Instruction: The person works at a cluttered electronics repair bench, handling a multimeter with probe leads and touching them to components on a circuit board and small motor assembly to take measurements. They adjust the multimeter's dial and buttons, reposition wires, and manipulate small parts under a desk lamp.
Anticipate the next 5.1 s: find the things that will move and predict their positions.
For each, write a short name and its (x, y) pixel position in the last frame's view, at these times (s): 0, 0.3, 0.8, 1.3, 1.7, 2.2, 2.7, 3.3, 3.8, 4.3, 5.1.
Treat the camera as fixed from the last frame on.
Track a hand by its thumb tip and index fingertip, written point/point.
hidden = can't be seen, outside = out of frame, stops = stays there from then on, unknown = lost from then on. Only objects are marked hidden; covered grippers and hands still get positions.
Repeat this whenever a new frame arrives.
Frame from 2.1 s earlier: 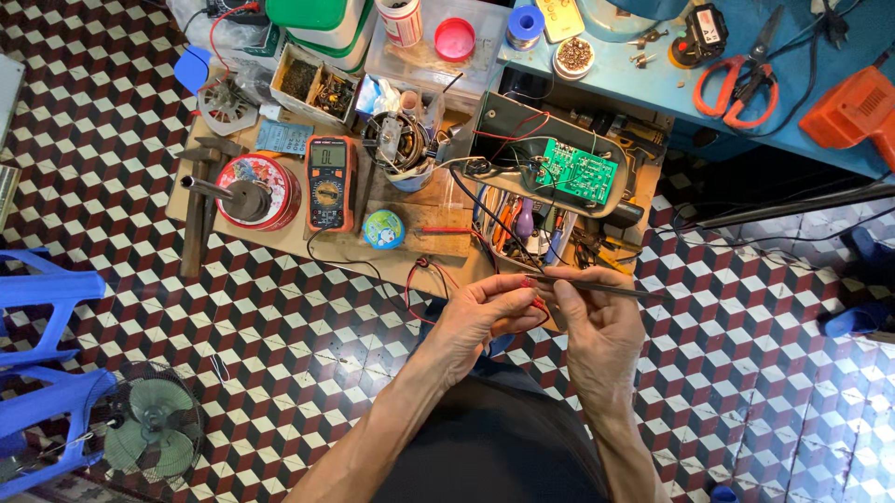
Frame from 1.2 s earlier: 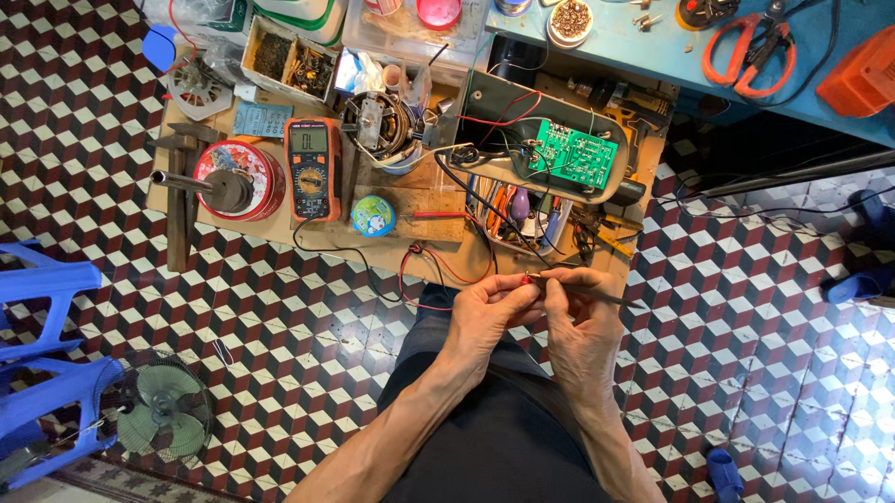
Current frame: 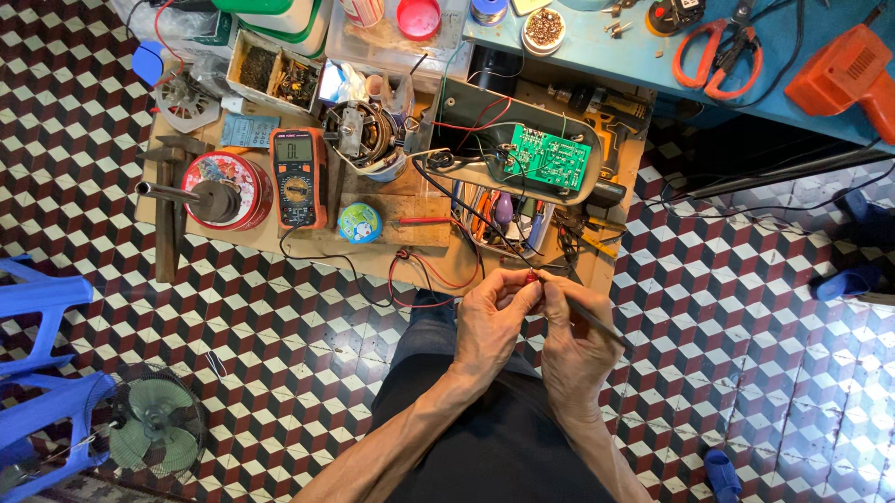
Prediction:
thin metal file: (587, 314) (572, 328) (612, 324) (618, 327) (610, 310) (604, 296) (602, 295) (614, 299) (608, 295) stops
small red wire clip: (531, 277) (526, 279) (542, 278) (538, 293) (530, 293) (526, 298) (531, 303) (544, 312) stops
left hand: (535, 286)/(537, 276) (530, 289)/(533, 280) (538, 293)/(541, 277) (536, 301)/(539, 287) (526, 302)/(531, 286) (525, 306)/(525, 292) (527, 311)/(529, 296) (541, 321)/(542, 306) (538, 321)/(539, 305) (543, 326)/(547, 317) (540, 317)/(537, 306)
right hand: (548, 293)/(554, 288) (539, 304)/(546, 297) (568, 306)/(574, 300) (562, 307)/(567, 299) (559, 299)/(561, 292) (556, 294)/(557, 290) (558, 296)/(559, 295) (566, 300)/(567, 304) (562, 298)/(562, 301) (568, 303)/(563, 303) (563, 292)/(560, 297)

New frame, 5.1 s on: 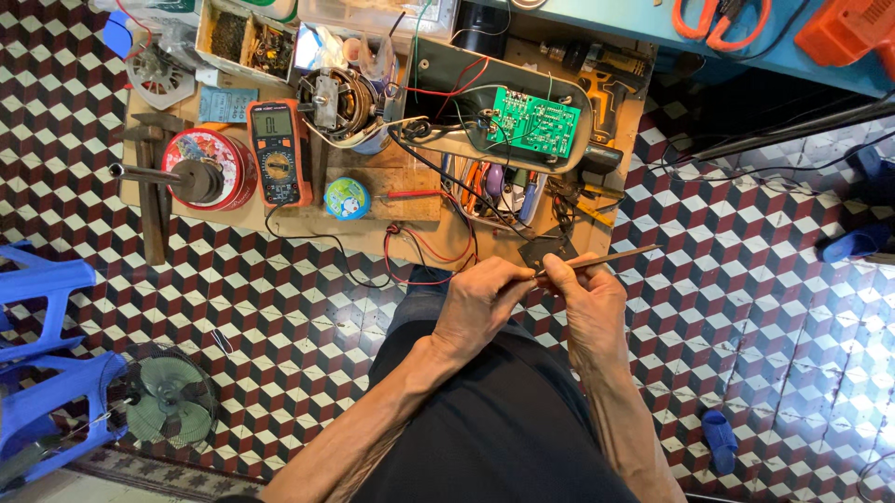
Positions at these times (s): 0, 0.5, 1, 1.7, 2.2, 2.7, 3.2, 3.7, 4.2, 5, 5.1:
thin metal file: (598, 260) (592, 248) (582, 242) (600, 227) (585, 256) (580, 269) (584, 274) (586, 273) (586, 261) stops
small red wire clip: (536, 278) (533, 271) (529, 269) (516, 252) (503, 246) (502, 252) (505, 252) (507, 250) stops
left hand: (530, 285)/(527, 274) (528, 282)/(532, 268) (520, 277)/(527, 267) (510, 263)/(518, 251) (494, 257)/(504, 240) (501, 262)/(500, 249) (501, 260)/(500, 246) (505, 257)/(503, 242) stops
right hand: (554, 260)/(551, 265) (544, 257)/(542, 260) (539, 256)/(538, 255) (545, 234)/(541, 236) (529, 249)/(528, 237) (525, 262)/(526, 247) (527, 265)/(530, 251) (529, 263)/(530, 252) (537, 252)/(537, 246) stops

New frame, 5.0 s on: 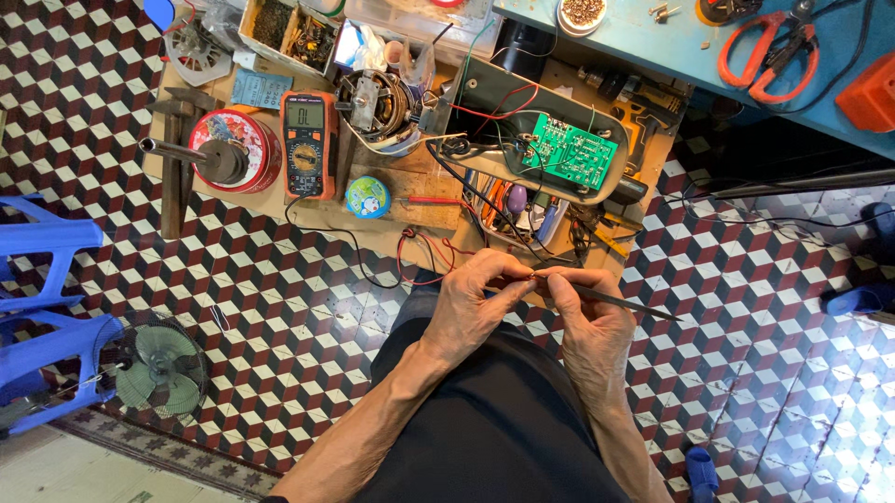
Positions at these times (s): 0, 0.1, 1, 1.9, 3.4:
thin metal file: (608, 299) (608, 299) (599, 297) (604, 302) (536, 252)
small red wire clip: (534, 277) (536, 278) (535, 295) (527, 289) (478, 243)
left hand: (530, 286)/(530, 273) (531, 287)/(529, 275) (528, 303)/(526, 298) (520, 301)/(520, 287) (463, 243)/(480, 241)
right hand: (558, 284)/(556, 281) (558, 284)/(556, 280) (558, 291)/(550, 292) (559, 291)/(553, 285) (541, 267)/(530, 270)

